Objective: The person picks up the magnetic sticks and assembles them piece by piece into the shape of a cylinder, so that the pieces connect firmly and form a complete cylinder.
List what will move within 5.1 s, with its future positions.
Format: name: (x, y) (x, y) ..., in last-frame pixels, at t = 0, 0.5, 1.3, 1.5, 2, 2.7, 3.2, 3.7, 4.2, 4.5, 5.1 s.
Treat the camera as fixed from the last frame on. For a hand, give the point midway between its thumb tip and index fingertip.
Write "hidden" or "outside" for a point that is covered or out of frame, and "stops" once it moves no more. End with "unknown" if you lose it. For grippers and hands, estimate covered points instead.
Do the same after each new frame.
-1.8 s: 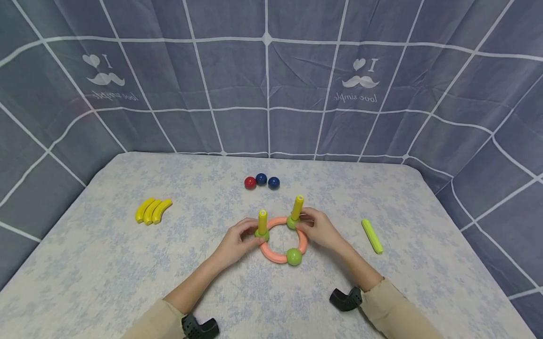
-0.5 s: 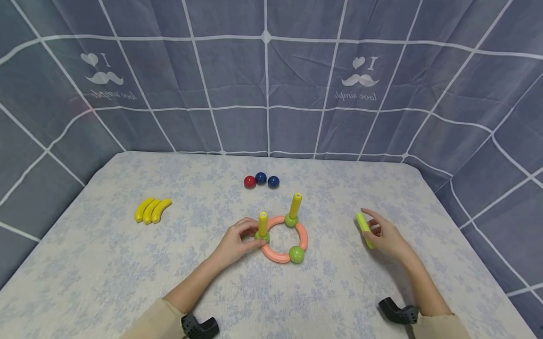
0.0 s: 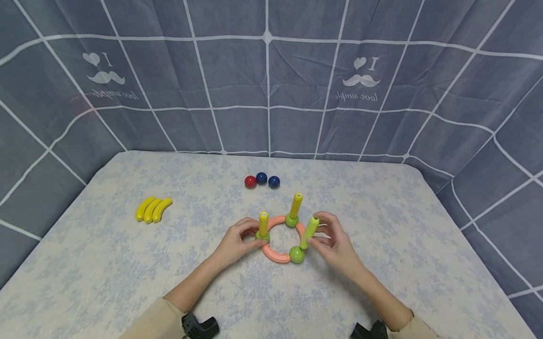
light green straight magnetic stick: (310, 233) (301, 241) (300, 231) stops
red magnetic ball: (250, 182) (250, 182) (250, 182) (250, 182) (250, 182) (249, 183) (253, 191) (263, 200) (264, 201) (264, 201) (267, 193)
left hand: (263, 236) (263, 236) (263, 231) (263, 230) (245, 187) (249, 182) (252, 189) (261, 202) (260, 214) (263, 225) (263, 224)
right hand: (309, 228) (295, 241) (289, 243) (289, 244) (289, 245) (291, 243) (292, 243) (292, 243) (292, 243) (298, 220) (294, 214)

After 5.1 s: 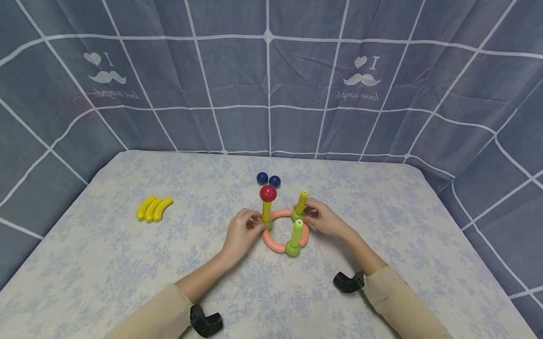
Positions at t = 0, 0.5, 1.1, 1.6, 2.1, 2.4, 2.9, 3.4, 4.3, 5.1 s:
light green straight magnetic stick: (297, 233) (292, 233) (281, 230) (277, 217) stops
red magnetic ball: (268, 193) (277, 186) (290, 182) (302, 177) stops
blue magnetic ball: (275, 181) (275, 181) (275, 181) (275, 181) (275, 181) (275, 181) (275, 186) (273, 187) (276, 201) (277, 201)
left hand: (263, 223) (279, 236) (281, 241) (276, 229) (268, 214) (267, 183) (277, 186) (273, 187) (275, 202) (264, 203)
right hand: (295, 214) (304, 221) (307, 235) (306, 237) (306, 237) (306, 237) (306, 237) (305, 236) (307, 226) (280, 206)

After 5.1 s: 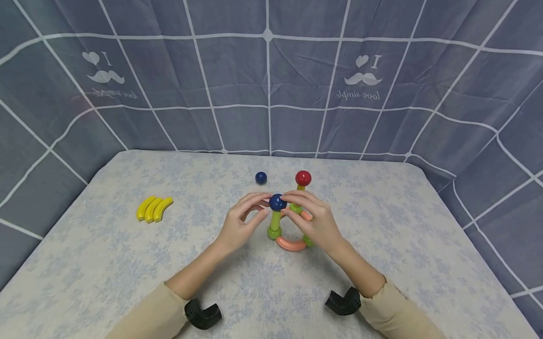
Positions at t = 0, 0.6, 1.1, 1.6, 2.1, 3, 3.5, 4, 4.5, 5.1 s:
light green straight magnetic stick: (276, 220) (276, 220) (276, 220) (276, 220) (276, 220) (276, 220) (276, 220) (276, 220) (276, 220) (277, 201)
red magnetic ball: (303, 178) (303, 178) (303, 178) (303, 178) (303, 178) (303, 178) (302, 179) (302, 179) (303, 178) (318, 186)
blue magnetic ball: (277, 202) (277, 203) (277, 203) (277, 204) (277, 204) (277, 205) (277, 204) (277, 204) (277, 203) (278, 183)
yellow curved magnetic stick: (161, 207) (163, 204) (168, 206) (205, 192) (264, 183) (283, 184) (282, 183) (283, 182) (283, 182) (298, 175)
left hand: (264, 203) (170, 198) (165, 206) (206, 190) (266, 179) (283, 180) (277, 178) (274, 226) (276, 229) (271, 215)
right hand: (280, 207) (279, 208) (279, 208) (279, 209) (279, 210) (279, 211) (297, 193) (307, 184) (300, 207) (306, 216)

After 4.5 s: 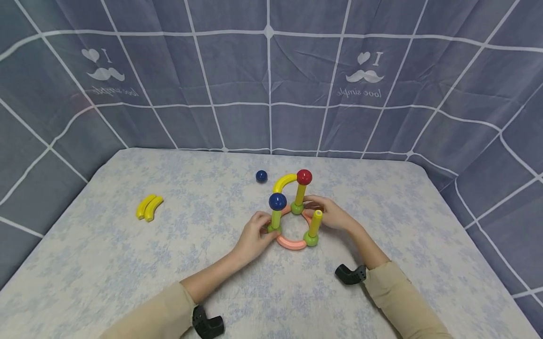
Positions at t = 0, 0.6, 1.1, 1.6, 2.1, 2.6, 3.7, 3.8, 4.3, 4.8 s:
light green straight magnetic stick: (276, 218) (277, 199) (279, 198) (288, 188) stops
red magnetic ball: (304, 177) (319, 185) (320, 192) (321, 194) stops
blue magnetic ball: (277, 202) (278, 181) (280, 180) (289, 170) stops
blue magnetic ball: (261, 176) (261, 176) (261, 176) (261, 176) (261, 176) (261, 178) (276, 198) stops
yellow curved magnetic stick: (283, 181) (298, 174) (304, 177) (312, 176) stops
left hand: (277, 228) (271, 214) (288, 240) (277, 229) (259, 194) (261, 176) (274, 198) (273, 198) (251, 194) (162, 197)
right hand: (300, 206) (306, 215) (308, 223) stops

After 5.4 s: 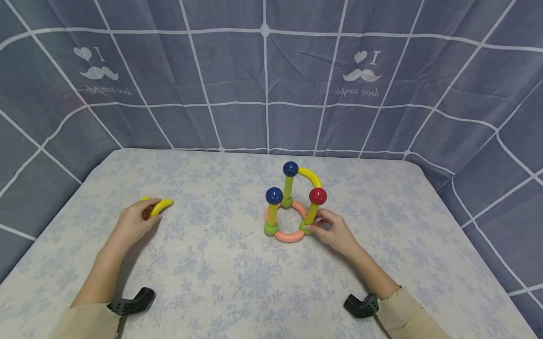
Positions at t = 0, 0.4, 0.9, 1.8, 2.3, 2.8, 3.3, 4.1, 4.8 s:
light green straight magnetic stick: (288, 187) (288, 187) (288, 187) (288, 187) (288, 187) (288, 187) (299, 192) (303, 196) (303, 196)
red magnetic ball: (317, 196) (317, 196) (317, 196) (317, 196) (317, 196) (317, 196) (298, 210) (291, 212) (291, 212)
blue magnetic ball: (290, 169) (290, 169) (290, 169) (290, 169) (290, 169) (290, 169) (303, 175) (307, 180) (307, 180)
blue magnetic ball: (274, 196) (274, 196) (274, 196) (274, 196) (274, 196) (274, 196) (265, 185) stops
yellow curved magnetic stick: (312, 176) (312, 176) (312, 176) (312, 176) (312, 176) (312, 176) (314, 192) (312, 199) (312, 199)
yellow curved magnetic stick: (160, 206) (178, 199) (249, 174) (274, 177) (273, 177) (273, 177) (281, 171) (285, 172) (285, 172)
left hand: (156, 209) (179, 197) (249, 171) (273, 174) (266, 177) (273, 223) (265, 211) (183, 195) (140, 201)
right hand: (304, 224) (305, 224) (305, 224) (305, 223) (305, 223) (305, 223) (293, 239) (300, 209) (300, 207)

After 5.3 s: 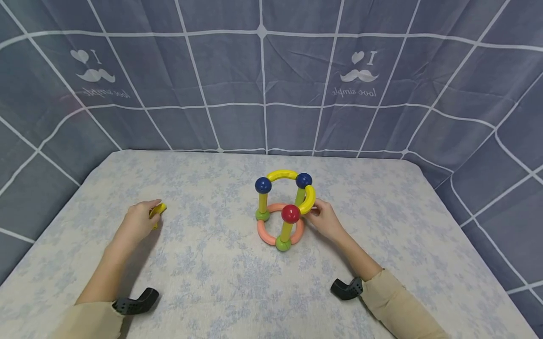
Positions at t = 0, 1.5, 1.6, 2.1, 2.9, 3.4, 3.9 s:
yellow curved magnetic stick: (157, 212) (261, 208) stops
left hand: (157, 209) (256, 198) (256, 197) (261, 190) (263, 190) (257, 190) (251, 197)

